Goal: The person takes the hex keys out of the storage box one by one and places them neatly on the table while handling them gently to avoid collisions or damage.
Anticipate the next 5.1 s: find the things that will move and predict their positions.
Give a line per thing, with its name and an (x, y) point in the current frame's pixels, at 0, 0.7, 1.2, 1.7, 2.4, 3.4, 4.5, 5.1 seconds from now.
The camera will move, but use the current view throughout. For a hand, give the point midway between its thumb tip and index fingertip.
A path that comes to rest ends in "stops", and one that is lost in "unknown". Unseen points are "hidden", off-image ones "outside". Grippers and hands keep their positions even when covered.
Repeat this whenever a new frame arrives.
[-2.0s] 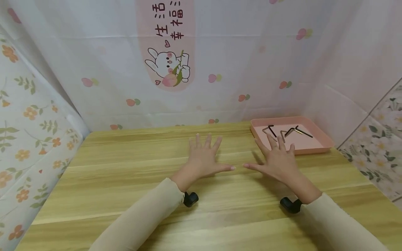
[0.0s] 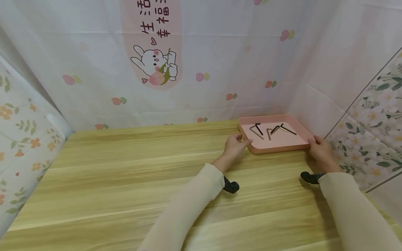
pink plastic tray: (276, 134) (276, 134) (273, 134) (265, 134) (255, 135) (231, 137) (206, 140) (198, 143)
silver hex key: (255, 132) (254, 131) (252, 131) (245, 131) (235, 133) (212, 135) (189, 138) (180, 141)
black hex key: (259, 128) (258, 128) (256, 128) (249, 128) (239, 129) (217, 131) (194, 133) (187, 136)
left hand: (250, 136) (252, 139) (247, 137) (236, 136) (225, 138) (201, 143) (174, 147) (163, 152)
right hand: (318, 135) (318, 139) (315, 140) (306, 141) (294, 142) (268, 140) (245, 143) (237, 146)

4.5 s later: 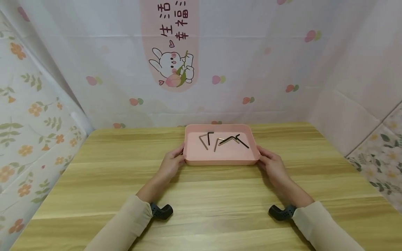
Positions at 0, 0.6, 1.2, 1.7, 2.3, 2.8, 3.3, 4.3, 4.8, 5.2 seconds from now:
pink plastic tray: (220, 144) (212, 147) (207, 152) stops
silver hex key: (203, 141) (194, 144) (189, 148) stops
black hex key: (209, 137) (201, 139) (195, 144) stops
left hand: (187, 149) (177, 154) (171, 159) (170, 159) (174, 151) (188, 150) (187, 150) (190, 148) (190, 147) (193, 146)
right hand: (262, 149) (253, 152) (250, 158) (249, 157) (250, 147) (246, 146) stops

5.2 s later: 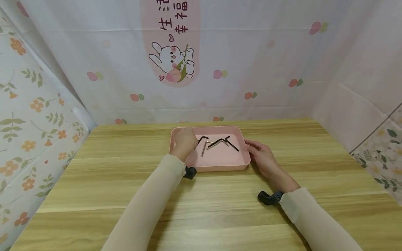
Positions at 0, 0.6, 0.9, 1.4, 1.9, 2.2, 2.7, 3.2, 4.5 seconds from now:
silver hex key: (190, 146) (190, 146) (189, 142) (186, 142) (172, 141) (165, 141) (160, 142) (159, 147) (156, 149)
left hand: (194, 142) (189, 143) (193, 139) (190, 139) (176, 138) (168, 137) (163, 139) (162, 145) (156, 147)

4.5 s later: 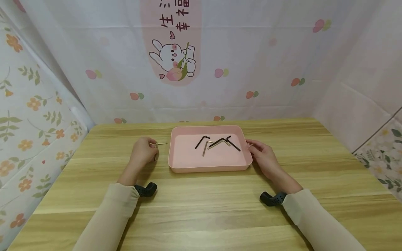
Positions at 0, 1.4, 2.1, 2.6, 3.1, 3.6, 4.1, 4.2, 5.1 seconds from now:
left hand: (157, 147) (157, 141) (184, 129) (196, 129) (202, 130) (203, 134) (204, 137) stops

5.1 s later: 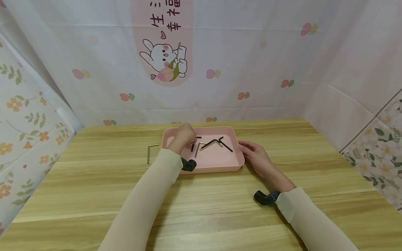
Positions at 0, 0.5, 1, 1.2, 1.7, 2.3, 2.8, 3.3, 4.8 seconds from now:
black hex key: (193, 143) (193, 143) (192, 141) (192, 140) (190, 138) (179, 139) (165, 135) (150, 135) (145, 147)
left hand: (197, 141) (195, 140) (194, 140) (196, 137) (196, 133) (185, 134) (173, 129) (158, 129) (151, 143)

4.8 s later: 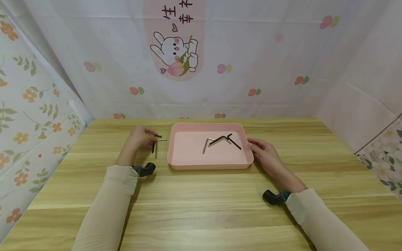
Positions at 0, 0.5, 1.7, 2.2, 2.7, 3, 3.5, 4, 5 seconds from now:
left hand: (159, 138) (160, 139) (160, 139) (160, 133) (172, 126) (182, 126) (191, 126) (201, 133) (207, 140)

